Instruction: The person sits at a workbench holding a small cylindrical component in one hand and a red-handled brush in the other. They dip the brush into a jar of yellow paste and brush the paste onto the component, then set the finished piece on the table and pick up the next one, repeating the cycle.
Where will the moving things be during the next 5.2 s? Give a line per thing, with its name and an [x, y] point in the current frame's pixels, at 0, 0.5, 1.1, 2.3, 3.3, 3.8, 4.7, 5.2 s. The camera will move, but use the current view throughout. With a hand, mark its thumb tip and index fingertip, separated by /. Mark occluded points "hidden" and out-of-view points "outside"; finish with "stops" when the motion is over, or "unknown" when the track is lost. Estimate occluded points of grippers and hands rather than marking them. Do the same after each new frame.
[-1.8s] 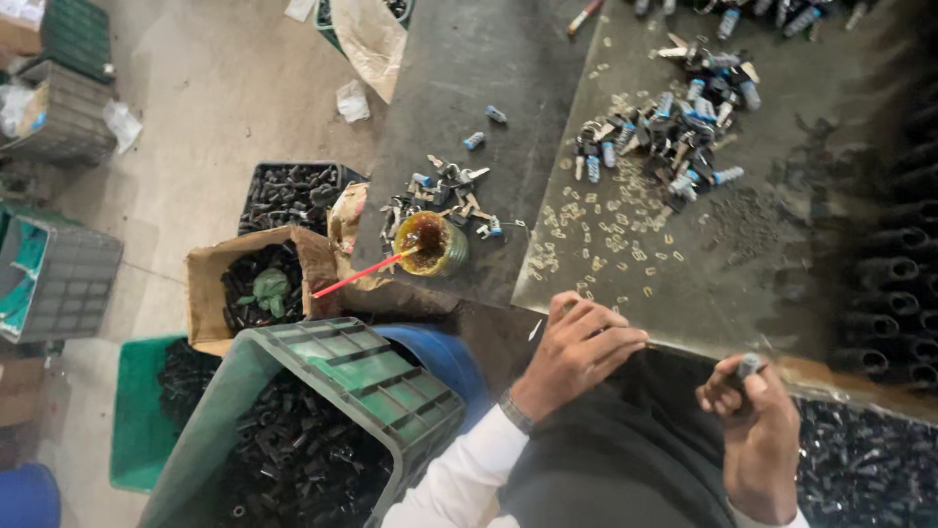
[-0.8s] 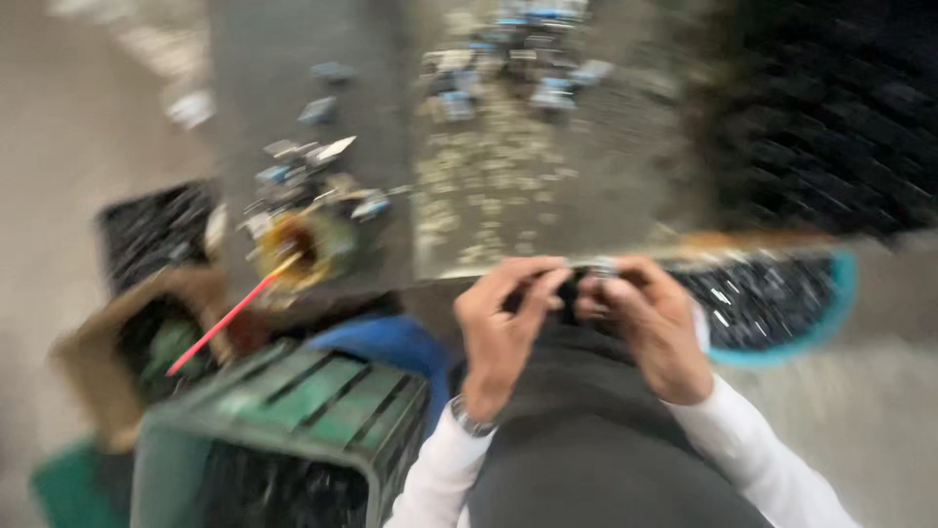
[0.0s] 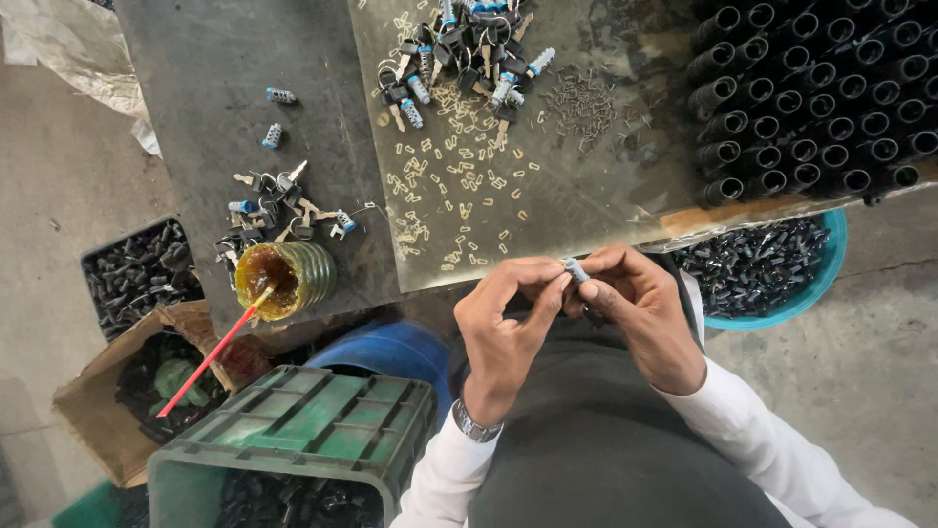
red-handled brush: [214, 353] [214, 353] [203, 349] [393, 334] [197, 335] stops
lock cylinder with keys: [576, 271] [571, 275] [546, 272] [552, 288] hidden hidden hidden hidden
lock cylinder with keys: [504, 88] [504, 88] [504, 88] [504, 88] [504, 88] [591, 245] [614, 268] [625, 262]
left hand: [560, 278]/[551, 269] [500, 306]/[467, 273] [207, 342]/[185, 340] [340, 352]/[358, 337] [524, 103]/[498, 78] [611, 260]/[604, 240] [596, 218]/[581, 165] [568, 272]/[563, 227]
right hand: [586, 287]/[584, 272] [590, 283]/[573, 281] [560, 281]/[547, 279] [574, 295]/[555, 294] [721, 256]/[719, 240] [632, 289]/[651, 231] [633, 281]/[616, 274] [646, 274]/[631, 273]

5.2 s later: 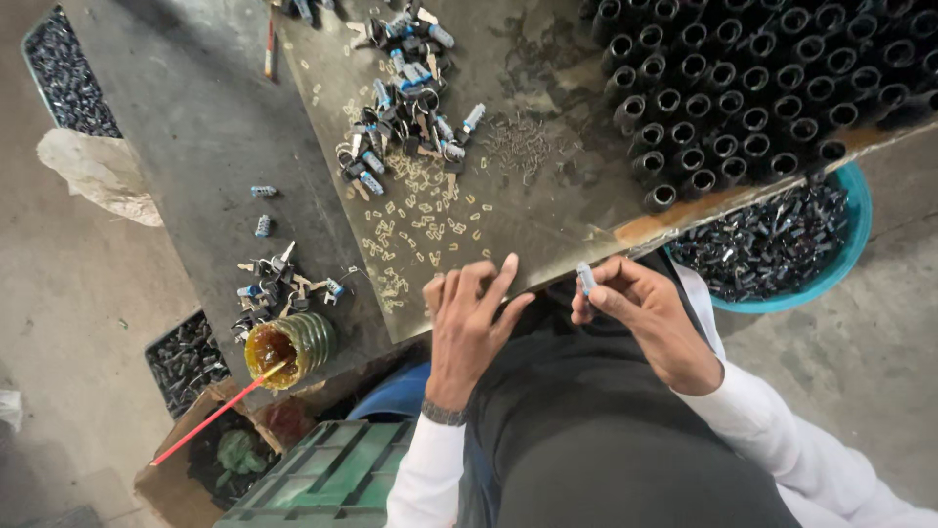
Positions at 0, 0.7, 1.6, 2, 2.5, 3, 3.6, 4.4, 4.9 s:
red-handled brush: [218, 414] [218, 414] [218, 414] [218, 414] [221, 396] [218, 445] [213, 433] [235, 441] [219, 447]
lock cylinder with keys: [586, 279] [553, 296] [514, 303] [525, 316] [508, 339] [517, 331] [514, 325] stops
left hand: [527, 300]/[511, 261] [493, 326]/[482, 318] [493, 315]/[483, 310] [508, 336]/[487, 322] [193, 407]/[191, 399] [191, 449]/[203, 439] [193, 437]/[204, 426] [230, 441]/[228, 435] [182, 469]/[214, 455]
right hand: [597, 290]/[587, 290] [551, 304]/[553, 287] [531, 316]/[525, 299] [555, 321]/[543, 304] [522, 350]/[509, 338] [529, 343]/[518, 327] [528, 336]/[519, 324] stops

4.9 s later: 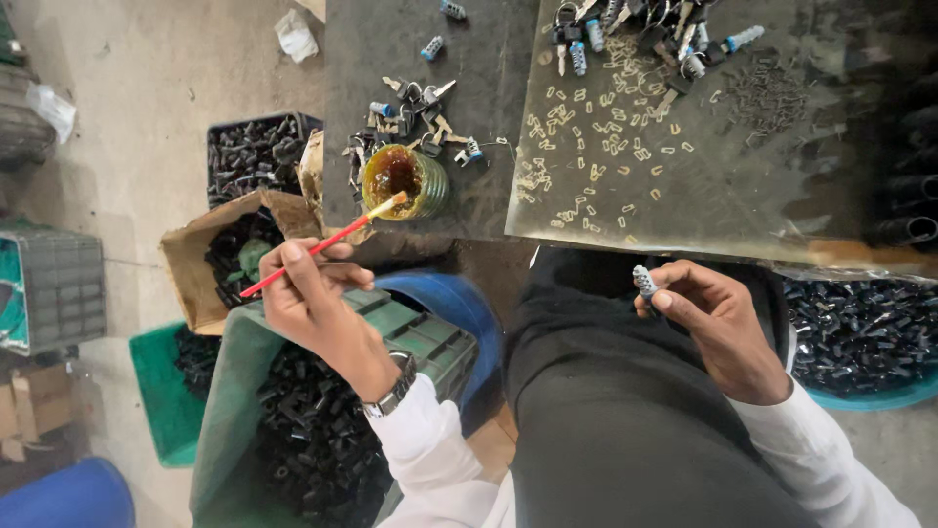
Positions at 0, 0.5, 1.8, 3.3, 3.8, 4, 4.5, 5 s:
red-handled brush: [325, 245] [520, 245] [432, 252] [340, 222] stops
lock cylinder with keys: [645, 283] [637, 289] [659, 296] hidden hidden hidden hidden hidden
lock cylinder with keys: [577, 57] [577, 57] [577, 57] [717, 259] [756, 335] [771, 310] [740, 289] [725, 284]
left hand: [287, 246]/[315, 250] [464, 229]/[486, 235] [367, 252]/[401, 253] [713, 261]/[712, 237] [774, 194]/[788, 148] [740, 222]/[746, 179] [650, 257]/[657, 245] [695, 272]/[701, 259]
right hand: [658, 298]/[649, 289] [652, 308]/[644, 299] [679, 315]/[666, 304] [794, 326]/[838, 254] [768, 346]/[730, 333] [781, 321]/[738, 304] [750, 300]/[721, 292] [728, 300]/[745, 279]

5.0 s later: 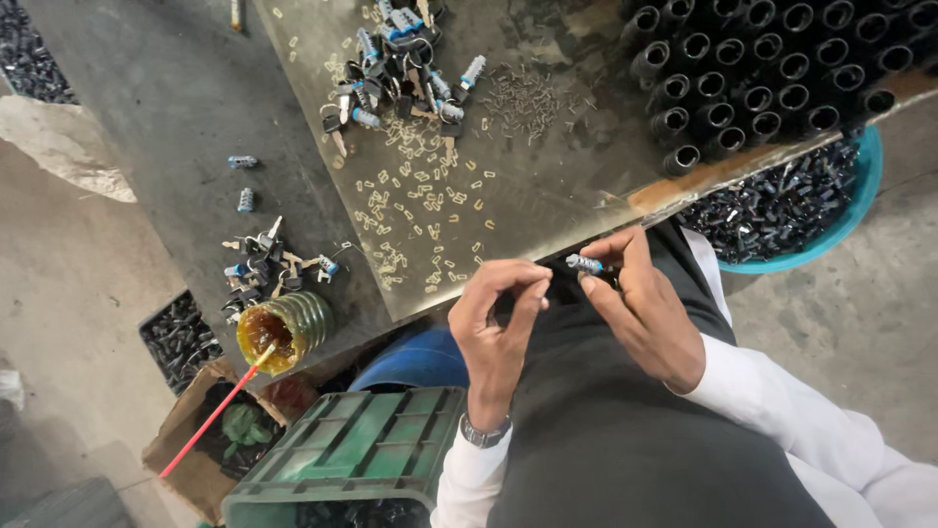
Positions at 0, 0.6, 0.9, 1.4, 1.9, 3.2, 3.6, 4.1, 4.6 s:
red-handled brush: [218, 411] [218, 411] [218, 411] [218, 411] [218, 411] [207, 404] [189, 442] [367, 358] [390, 332]
lock cylinder with keys: [586, 265] [573, 296] [570, 298] [564, 297] [562, 296] [494, 324] [462, 350] [490, 321] [502, 305]
left hand: [540, 283]/[536, 273] [555, 299]/[547, 289] [554, 300]/[545, 288] [549, 301]/[540, 287] [545, 301]/[539, 287] [225, 402]/[204, 401] [173, 459]/[197, 435] [328, 364]/[350, 348] [358, 335]/[378, 327]
right hand: [590, 282]/[596, 255] [581, 306]/[592, 280] [575, 307]/[584, 284] [573, 307]/[580, 282] [569, 306]/[576, 282] [534, 310]/[519, 297] [511, 334]/[483, 315] [524, 325]/[528, 307] [540, 309]/[540, 290]

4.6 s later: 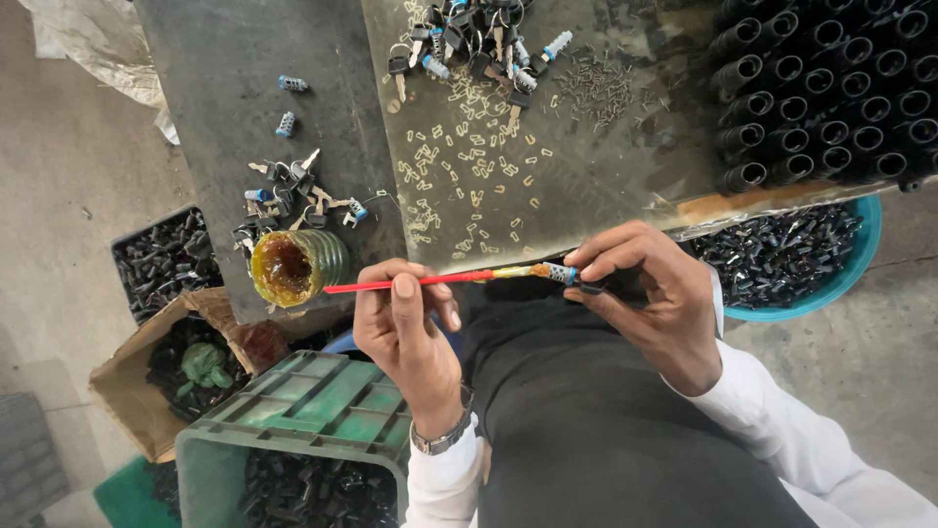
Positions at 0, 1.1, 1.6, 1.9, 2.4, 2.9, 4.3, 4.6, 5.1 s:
red-handled brush: [437, 279] [213, 333] stops
lock cylinder with keys: [560, 274] [597, 284] hidden hidden hidden hidden hidden hidden hidden
lock cylinder with keys: [555, 45] [555, 45] [555, 45] [555, 45] [550, 46] [509, 176] [619, 272] [626, 277] [635, 259]
left hand: [399, 277]/[416, 275] [260, 362]/[230, 356] [459, 178]/[446, 159] [517, 98]/[515, 73] [560, 54]/[543, 41] [509, 177]/[499, 159] [584, 236]/[589, 196] [560, 147]/[565, 115] [583, 249]/[567, 207]
right hand: [580, 293]/[589, 272] [607, 298]/[623, 283] [808, 266]/[854, 238] [752, 261]/[779, 239] [727, 267]/[739, 245] [606, 262]/[634, 208] [629, 292]/[618, 261] [633, 299]/[620, 281] [641, 280]/[628, 265]

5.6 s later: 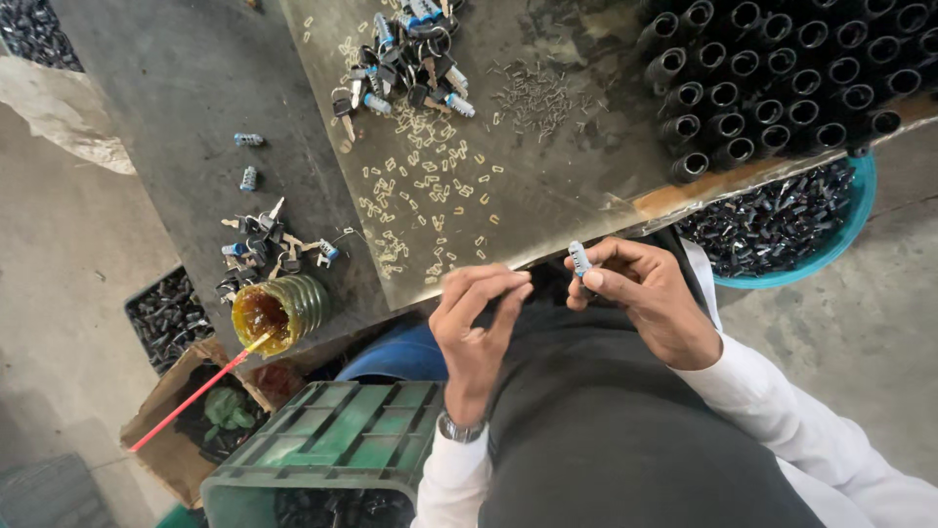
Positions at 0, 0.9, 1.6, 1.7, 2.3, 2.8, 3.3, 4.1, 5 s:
red-handled brush: [201, 392] [201, 392] [201, 392] [201, 392] [201, 392] [187, 407] [376, 312] [386, 286] [163, 391]
lock cylinder with keys: [580, 261] [555, 272] [552, 276] [552, 277] [536, 292] [500, 288] [510, 272] [522, 254] [678, 250]
left hand: [522, 285]/[516, 275] [539, 279]/[531, 265] [535, 280]/[527, 269] [536, 279]/[528, 268] [350, 335]/[357, 323] [174, 407]/[184, 393] [333, 322]/[356, 309] [345, 291]/[364, 284] [318, 328]/[321, 320]
right hand: [593, 276]/[579, 268] [582, 266]/[553, 276] [574, 270]/[549, 277] [574, 271]/[549, 276] [546, 288]/[533, 292] [517, 294]/[505, 287] [535, 280]/[524, 278] [543, 260]/[537, 256] [676, 249]/[668, 237]

